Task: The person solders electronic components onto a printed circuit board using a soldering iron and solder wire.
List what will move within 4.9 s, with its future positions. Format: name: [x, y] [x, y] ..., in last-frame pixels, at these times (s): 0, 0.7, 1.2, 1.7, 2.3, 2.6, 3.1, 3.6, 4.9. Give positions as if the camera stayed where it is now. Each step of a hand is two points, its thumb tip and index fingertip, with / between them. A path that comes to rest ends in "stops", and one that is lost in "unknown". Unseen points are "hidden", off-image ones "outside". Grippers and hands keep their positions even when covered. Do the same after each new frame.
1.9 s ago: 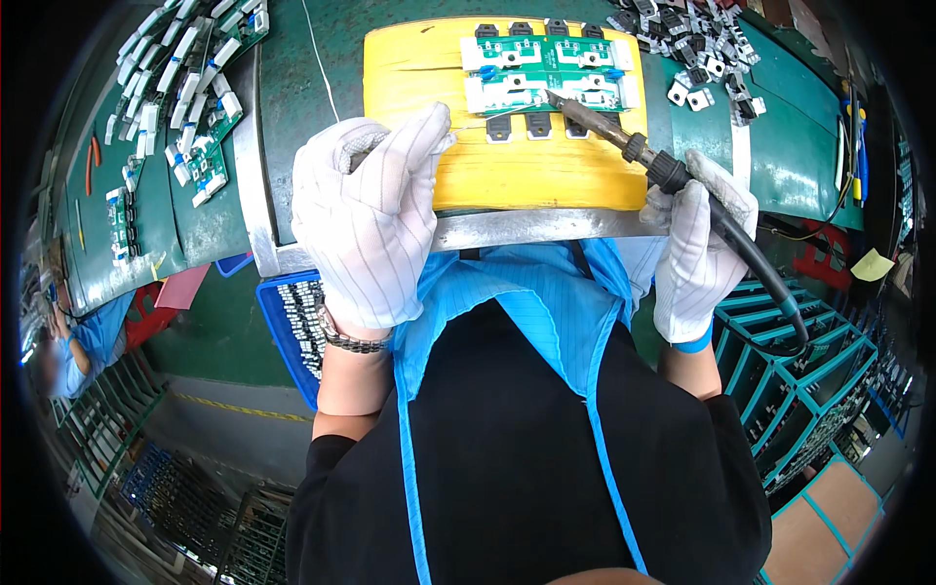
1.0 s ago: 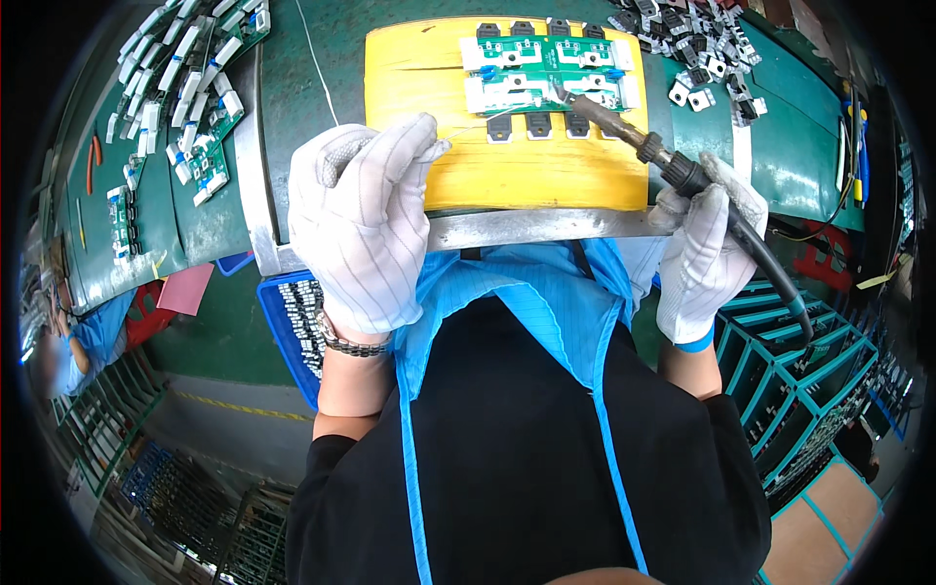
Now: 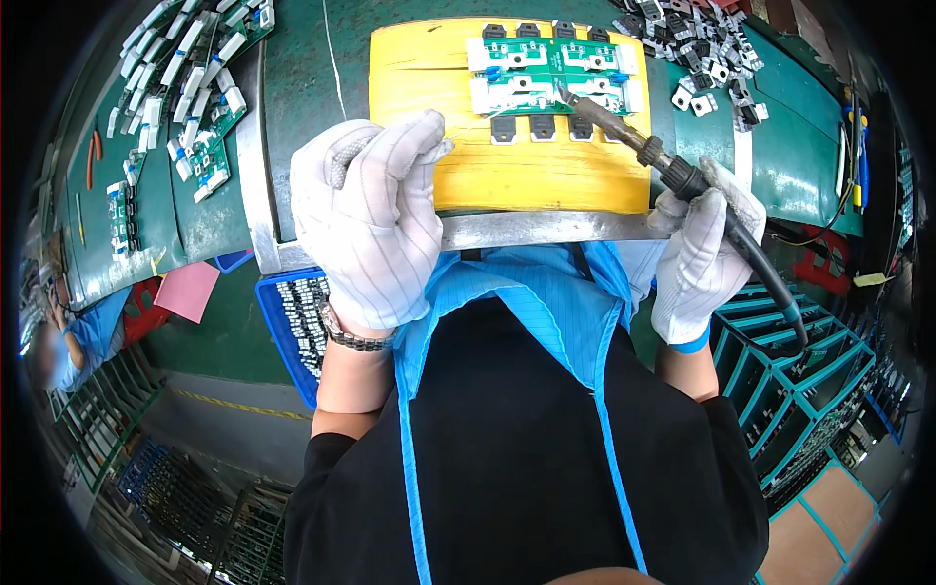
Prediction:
black soldering iron: [683, 177] [663, 178] [666, 178] [664, 176] [658, 177] [658, 177] [658, 180] [646, 174] [639, 173]
solder wire: [471, 133] [478, 137] [555, 177] [553, 190] [480, 130] [488, 126] [516, 185] [522, 188] [475, 130]
left hand: [431, 152]/[441, 122] [421, 168]/[446, 133] [515, 197]/[526, 173] [509, 189]/[526, 152] [424, 151]/[438, 122] [433, 150]/[451, 119] [466, 188]/[483, 166] [471, 188]/[487, 170] [435, 161]/[455, 130]
right hand: [700, 189]/[704, 159] [686, 184]/[693, 152] [671, 192]/[690, 159] [678, 185]/[690, 155] [676, 187]/[688, 154] [679, 188]/[691, 155] [676, 196]/[685, 158] [663, 186]/[678, 149] [638, 196]/[666, 153]

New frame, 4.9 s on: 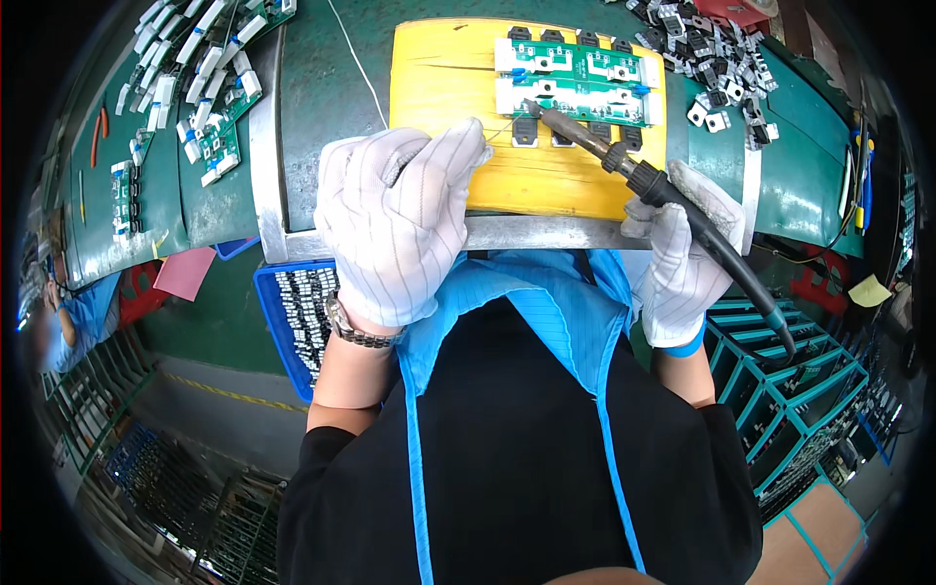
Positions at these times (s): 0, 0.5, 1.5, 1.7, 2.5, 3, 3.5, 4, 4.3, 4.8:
black soldering iron: [651, 184] [654, 187] [704, 184] [742, 174] [689, 170] [654, 177] [827, 151] [649, 221] [646, 224] [670, 233]
solder wire: [500, 132] [504, 134] [383, 87] [294, 93] stops
yellow block: [529, 120] [529, 120] [529, 120] [529, 120] [532, 130] [463, 169] [479, 174] [477, 187] stops
green circuit board with transistors: [576, 82] [576, 82] [576, 82] [576, 82] [575, 84] [467, 124] [476, 120] [479, 127] stops
left hand: [451, 159]/[475, 129] [461, 160]/[492, 134] [347, 121]/[361, 98] [340, 86]/[329, 25] [396, 65]/[394, 15] [354, 236]/[305, 182] [309, 229]/[291, 215] [352, 235]/[327, 196] [356, 235]/[331, 196] [355, 244]/[333, 206]
right hand: [649, 207]/[679, 166] [651, 216]/[680, 169] [715, 229]/[728, 175] [685, 205]/[716, 189] [611, 213]/[656, 185] [610, 210]/[623, 193] [797, 99]/[818, 72] [648, 252]/[666, 230] [640, 257]/[655, 242] [661, 269]/[686, 254]

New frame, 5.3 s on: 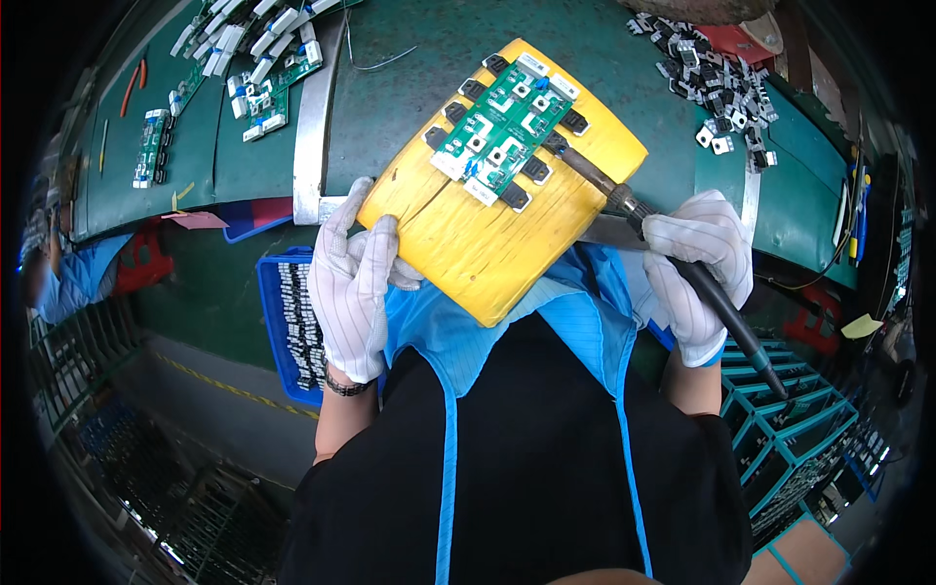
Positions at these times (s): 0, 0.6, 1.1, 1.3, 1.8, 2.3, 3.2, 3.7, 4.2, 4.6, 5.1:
black soldering iron: [646, 221] [692, 180] [722, 211] [693, 207] [691, 129] [716, 136] [649, 186] [704, 186] [713, 154] [683, 101] [643, 69]
solder wire: [373, 69] [373, 69] [373, 69] [373, 69] [373, 69] [373, 69] [587, 200] [513, 221] [450, 201] [509, 180] [520, 175]
yellow block: [503, 183] [498, 156] [560, 151] [564, 153] [531, 128] [568, 101] stops
green circuit board with transistors: [506, 129] [475, 107] [534, 119] [531, 124] [500, 133] [556, 115] [547, 106] stops
left hand: [383, 221]/[367, 188] [410, 241]/[389, 216] [405, 131]/[414, 91] [423, 93]/[469, 40] [387, 178]/[392, 138] [429, 135]/[410, 96] [541, 213]/[572, 186] [460, 244]/[456, 214] [403, 217]/[393, 208] [478, 196]/[469, 172] [492, 182]/[476, 169]
right hand: [643, 258]/[652, 236] [669, 223]/[688, 193] [635, 264]/[695, 215] [622, 253]/[667, 214] [663, 168]/[662, 129] [692, 160]/[690, 130] [588, 239]/[600, 228] [646, 216]/[663, 232] [669, 208]/[691, 175] [609, 151]/[657, 107] [587, 143]/[615, 80]

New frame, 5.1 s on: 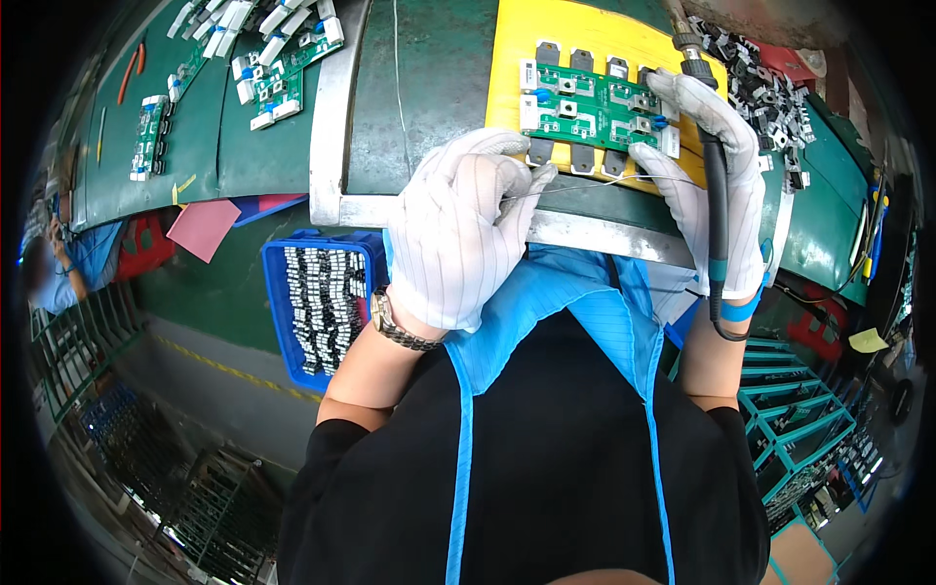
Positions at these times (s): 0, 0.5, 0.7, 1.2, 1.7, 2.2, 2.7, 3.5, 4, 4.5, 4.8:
solder wire: [573, 187] [580, 189] [580, 190] [568, 171] [611, 176] [614, 177] [613, 176] [617, 181] stops
left hand: [532, 185]/[519, 173] [531, 186]/[528, 178] [535, 186]/[530, 179] [563, 197]/[531, 160] [567, 188]/[571, 159] [569, 190]/[574, 163] [541, 177]/[573, 149] [560, 182]/[574, 163] [544, 182]/[584, 154] [538, 184]/[588, 156] [532, 193]/[582, 159]

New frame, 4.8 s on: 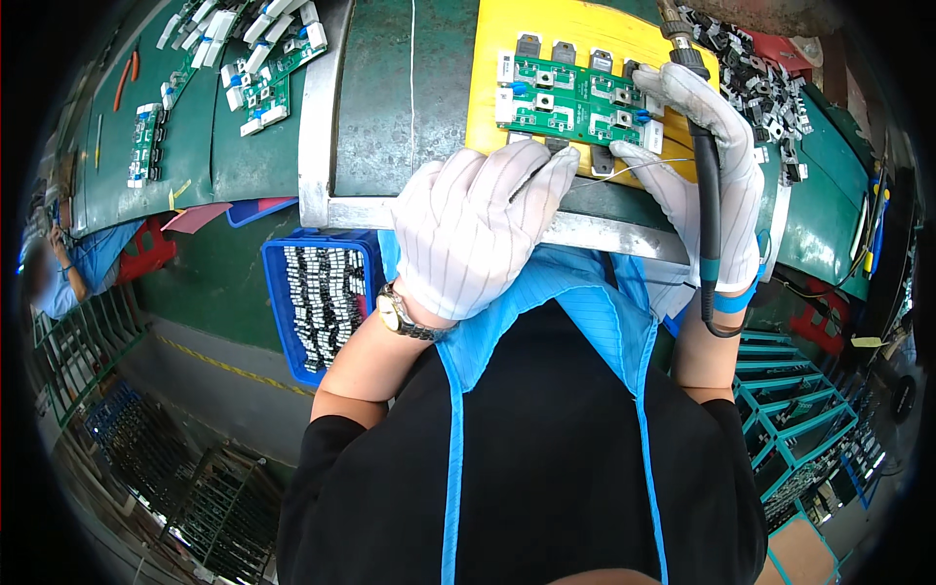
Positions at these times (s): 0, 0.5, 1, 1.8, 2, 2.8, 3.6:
black soldering iron: [687, 66] [713, 87] [883, 189] [860, 151] stops
solder wire: [600, 178] [606, 176] [386, 30] [346, 19] hidden hidden hidden
left hand: [518, 189]/[567, 155] [542, 190]/[559, 148] [342, 105]/[342, 59] [514, 158]/[578, 25] [509, 149]/[573, 54] [506, 144]/[564, 78] [510, 162]/[564, 82]
right hand: [627, 146]/[667, 75] [653, 145]/[685, 85] [883, 188]/[878, 171] [845, 163]/[828, 130] [807, 166]/[816, 140] [614, 177]/[656, 165] [611, 164]/[664, 157]

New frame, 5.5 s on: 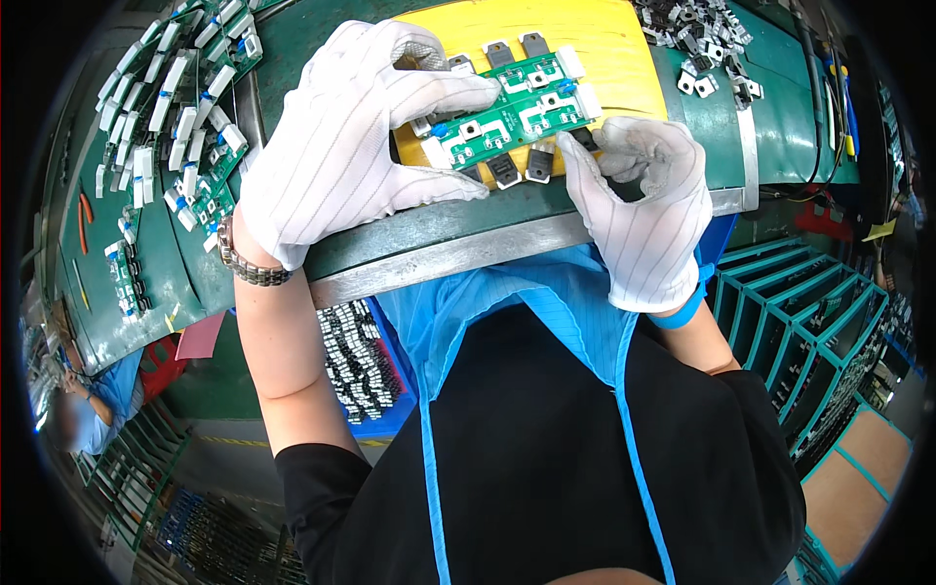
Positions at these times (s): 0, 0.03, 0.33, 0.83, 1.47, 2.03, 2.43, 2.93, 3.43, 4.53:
left hand: [458, 188]/[480, 87] [458, 187]/[480, 88] [458, 185]/[479, 86] [455, 185]/[479, 89] [474, 175]/[497, 85] [464, 176]/[491, 82] [468, 171]/[490, 76] [461, 178]/[488, 84] [486, 189]/[504, 85] [459, 165]/[485, 85]
right hand: [556, 149]/[612, 122] [555, 151]/[611, 124] [555, 156]/[612, 123] [521, 195]/[564, 144] [542, 197]/[514, 167] [557, 190]/[514, 160] [552, 180]/[512, 160] [566, 183]/[515, 155] [567, 183]/[513, 159] [557, 193]/[528, 159]

